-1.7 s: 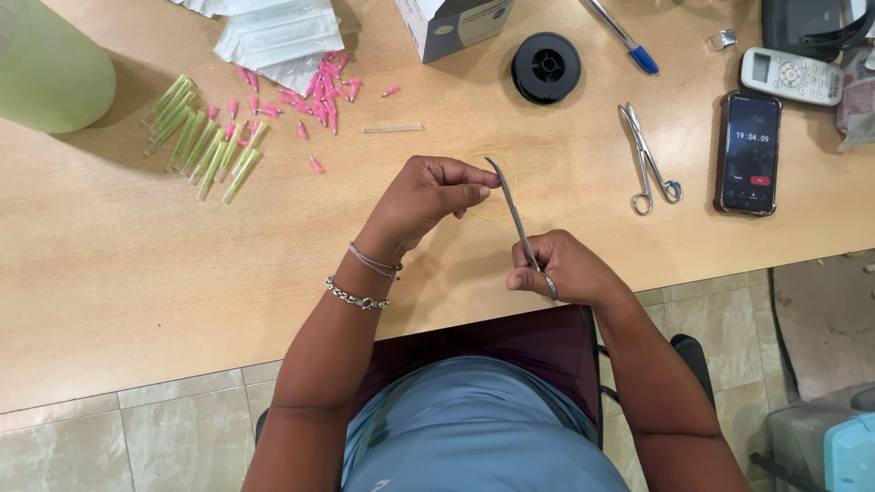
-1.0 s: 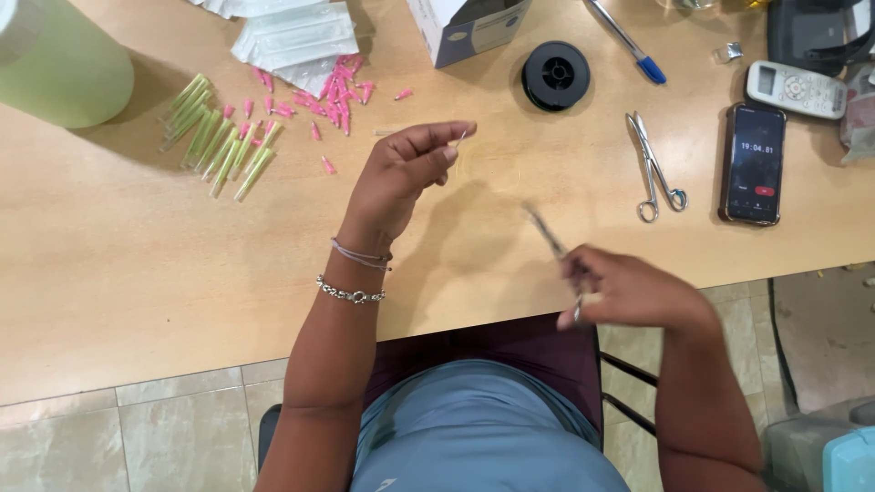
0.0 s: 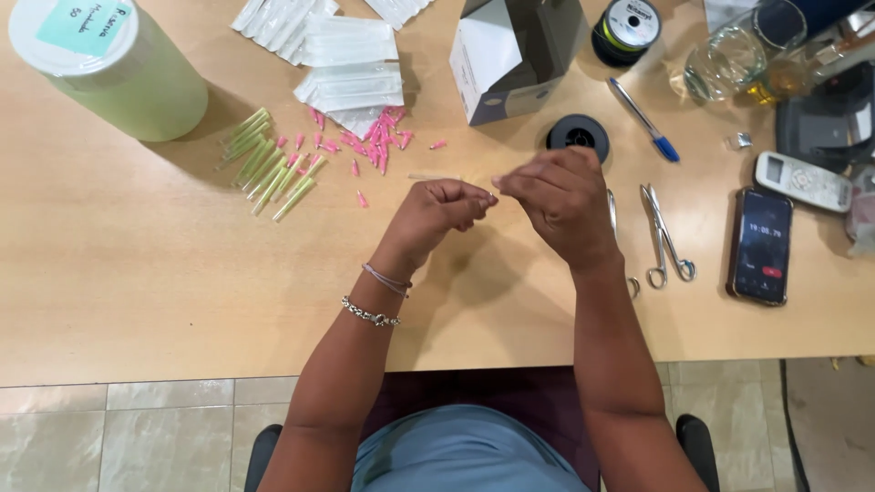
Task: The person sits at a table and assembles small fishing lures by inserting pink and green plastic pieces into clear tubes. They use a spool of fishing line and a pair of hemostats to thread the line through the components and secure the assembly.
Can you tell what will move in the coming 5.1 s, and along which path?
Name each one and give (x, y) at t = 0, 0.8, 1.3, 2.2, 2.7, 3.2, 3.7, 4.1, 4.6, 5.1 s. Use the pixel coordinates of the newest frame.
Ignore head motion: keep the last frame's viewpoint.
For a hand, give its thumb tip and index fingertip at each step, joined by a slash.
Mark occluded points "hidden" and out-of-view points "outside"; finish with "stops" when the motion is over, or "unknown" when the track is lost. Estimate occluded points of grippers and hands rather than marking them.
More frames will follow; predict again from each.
piece of green fishing line with a metal tip: (494, 193) (491, 203) (517, 205) (480, 192) (483, 174) (514, 200) (499, 184) (505, 185) (484, 175) (495, 199)
left hand: (486, 206)/(491, 197) (479, 186)/(482, 161) (501, 228)/(513, 202) (482, 184)/(483, 153) (483, 191)/(489, 160) (501, 222)/(512, 196) (489, 197)/(498, 176) (497, 207)/(501, 186) (487, 191)/(489, 169) (489, 216)/(494, 196)
right hand: (503, 182)/(499, 188) (494, 199)/(498, 206) (523, 181)/(518, 186) (494, 200)/(493, 208) (503, 191)/(502, 196) (525, 175)/(525, 179) (502, 192)/(505, 196) (517, 182)/(522, 184) (502, 195)/(495, 188) (505, 205)/(500, 187)

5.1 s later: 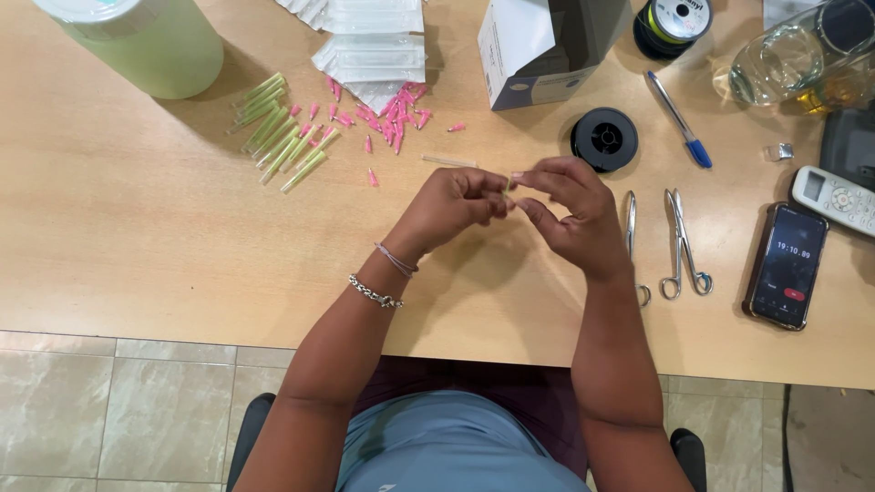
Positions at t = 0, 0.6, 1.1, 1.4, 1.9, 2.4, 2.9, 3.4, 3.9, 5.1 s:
clear plastic tube: (450, 160) (450, 160) (450, 160) (450, 160) (450, 160) (450, 160) (450, 160) (472, 170) (494, 180) (494, 180)
piece of green fishing line with a metal tip: (509, 190) (494, 219) (517, 189) (517, 190) (515, 191) (499, 199) (500, 192) (526, 173) (513, 179) (509, 181)
left hand: (501, 207)/(509, 186) (489, 225)/(500, 186) (515, 196)/(518, 180) (509, 187)/(514, 183) (498, 193)/(500, 192) (493, 193)/(498, 195) (497, 192)/(499, 186) (464, 167)/(465, 157) (498, 179)/(508, 176) (502, 180)/(508, 155)
right hand: (519, 198)/(515, 178) (499, 218)/(499, 215) (523, 183)/(524, 186) (524, 182)/(527, 186) (493, 214)/(508, 159) (503, 202)/(497, 178) (505, 185)/(504, 183) (538, 167)/(536, 169) (526, 176)/(526, 176) (513, 182)/(517, 177)

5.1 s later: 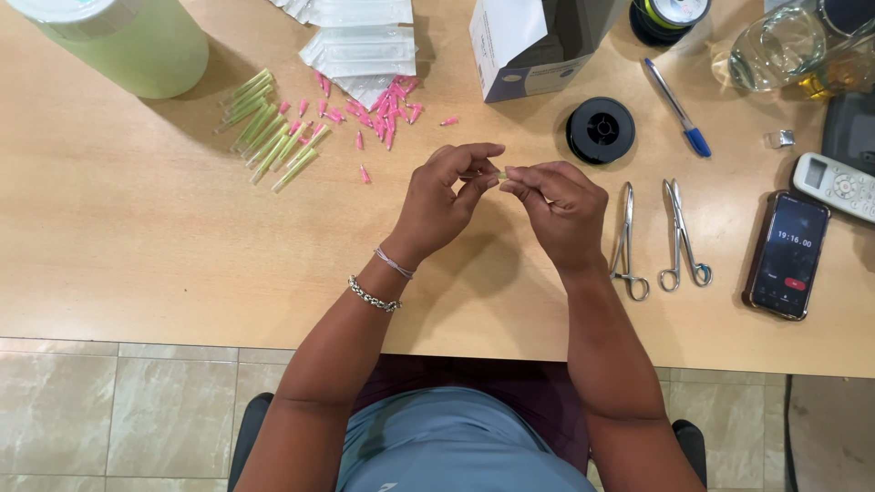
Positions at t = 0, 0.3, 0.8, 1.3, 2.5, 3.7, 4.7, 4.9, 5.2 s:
clear plastic tube: (484, 176) (483, 180) (490, 176) (490, 182) (497, 190) (503, 174) (312, 157) (309, 162) hidden
left hand: (494, 176)/(499, 150) (495, 182)/(502, 153) (492, 175)/(499, 159) (496, 181)/(502, 173) (499, 195)/(503, 191) (495, 175)/(505, 154) (319, 170)/(311, 161) (329, 167)/(312, 153) (538, 114)/(542, 104)
right hand: (505, 177)/(509, 172) (498, 188)/(504, 170) (517, 180)/(522, 160) (507, 181)/(511, 168) (502, 193)/(506, 185) (513, 173)/(520, 166) (521, 163)/(523, 164) (536, 156)/(538, 156) (551, 155)/(551, 148)

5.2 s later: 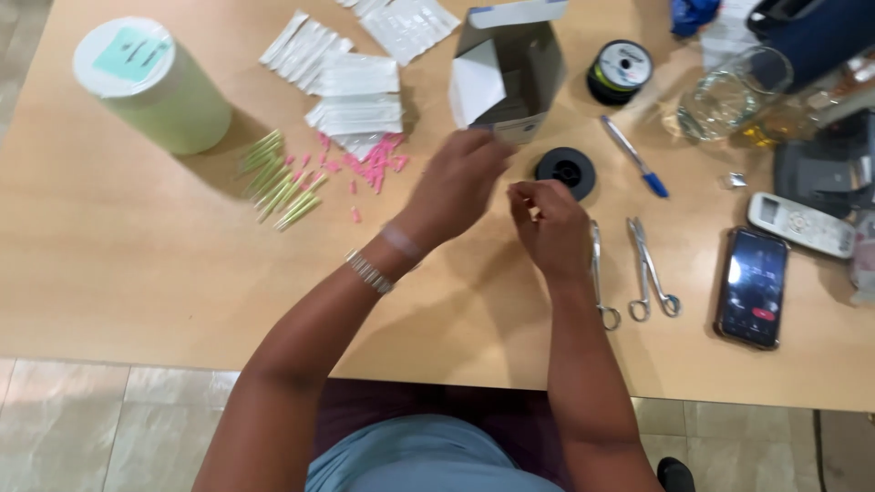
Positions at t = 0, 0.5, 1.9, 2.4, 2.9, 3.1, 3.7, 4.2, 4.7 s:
black spool of green fishing line: (565, 174) (565, 174) (565, 174) (565, 174) (565, 174) (565, 174) (556, 173) (499, 184) (540, 194)
open white and blue cardboard box: (506, 75) (484, 77) (514, 100) (486, 96) stops
needle with pink hub: hidden hidden hidden (503, 195) (540, 171) (483, 194) (477, 202) stops
clear plastic needle cap tube: hidden hidden hidden (488, 193) hidden hidden hidden (416, 208) (416, 208)
left hand: (502, 157)/(505, 150) (511, 110)/(508, 109) (526, 92)/(533, 102) (502, 194)/(502, 176) (446, 211)/(447, 197) (437, 208)/(436, 194) (451, 205)/(443, 194) (486, 217)/(488, 184) (491, 239)/(495, 213)
right hand: (518, 192)/(517, 186) (518, 194)/(517, 192) (520, 187)/(519, 186) (517, 180)/(510, 183) (542, 172)/(550, 170) (497, 205)/(501, 197) (536, 187)/(587, 151) (487, 226)/(536, 154) (523, 206)/(569, 174)

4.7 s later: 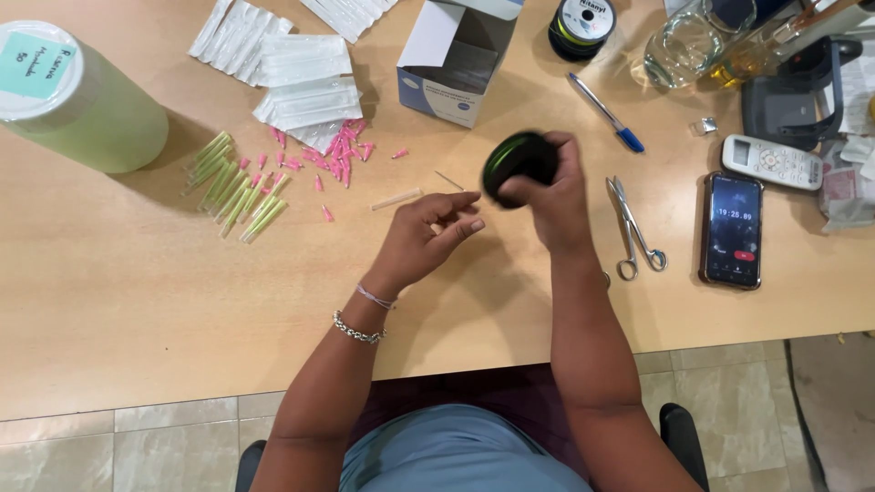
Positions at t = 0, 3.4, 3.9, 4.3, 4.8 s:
black spool of green fishing line: (520, 168) (595, 228) (609, 246) (578, 220) (553, 142)
left hand: (479, 224)/(478, 196) (110, 184)/(98, 149) (582, 262)/(576, 221) (535, 247)/(533, 232) (511, 187)/(514, 193)
right hand: (505, 184)/(548, 144) (560, 236)/(589, 216) (580, 249)/(617, 237) (556, 229)/(593, 216) (534, 147)/(580, 136)

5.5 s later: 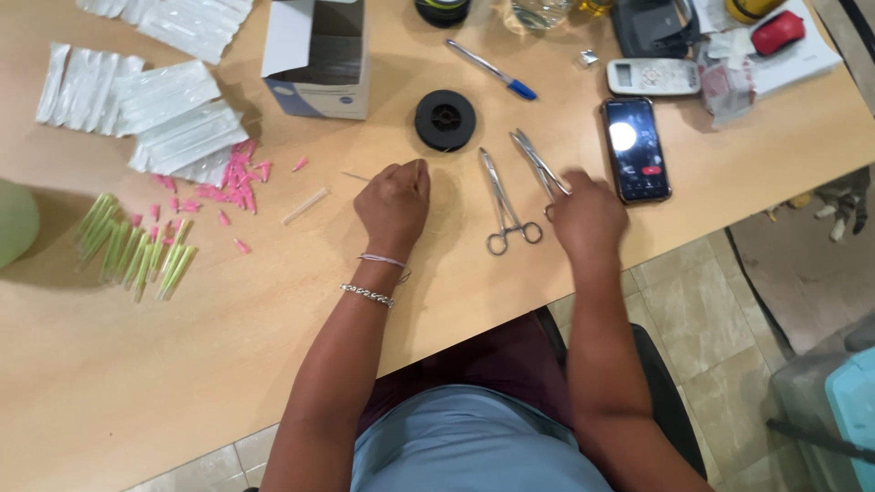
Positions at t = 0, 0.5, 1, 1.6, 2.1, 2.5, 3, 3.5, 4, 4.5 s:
steel scissors: (543, 171) (540, 174) (545, 145) (468, 191) (492, 207) (552, 172) (534, 190) stops
needle with pink hub: (357, 176) (357, 176) (357, 176) (357, 176) (357, 176) (357, 176) (357, 176) (357, 176) (325, 174) (293, 172)
strand of green fishing line: (431, 167) (433, 176) (433, 171) (427, 171) (417, 185) (408, 199) (393, 221) (380, 207) (368, 194) (357, 182)
left hand: (420, 166)/(418, 175) (415, 163)/(414, 179) (416, 163)/(415, 172) (416, 163)/(413, 183) (399, 172)/(396, 185) (364, 285)/(368, 284) (395, 230)/(391, 220) (388, 221)/(367, 215) (375, 190)/(374, 190) (302, 178)/(295, 164)
right hand: (556, 193)/(561, 180) (560, 211)/(563, 197) (532, 185)/(544, 172) (475, 197)/(487, 220) (506, 245)/(509, 222) (558, 223)/(586, 182) (474, 236)/(474, 221) (462, 175)/(463, 187) (474, 106)/(472, 105) (359, 171)/(368, 173)

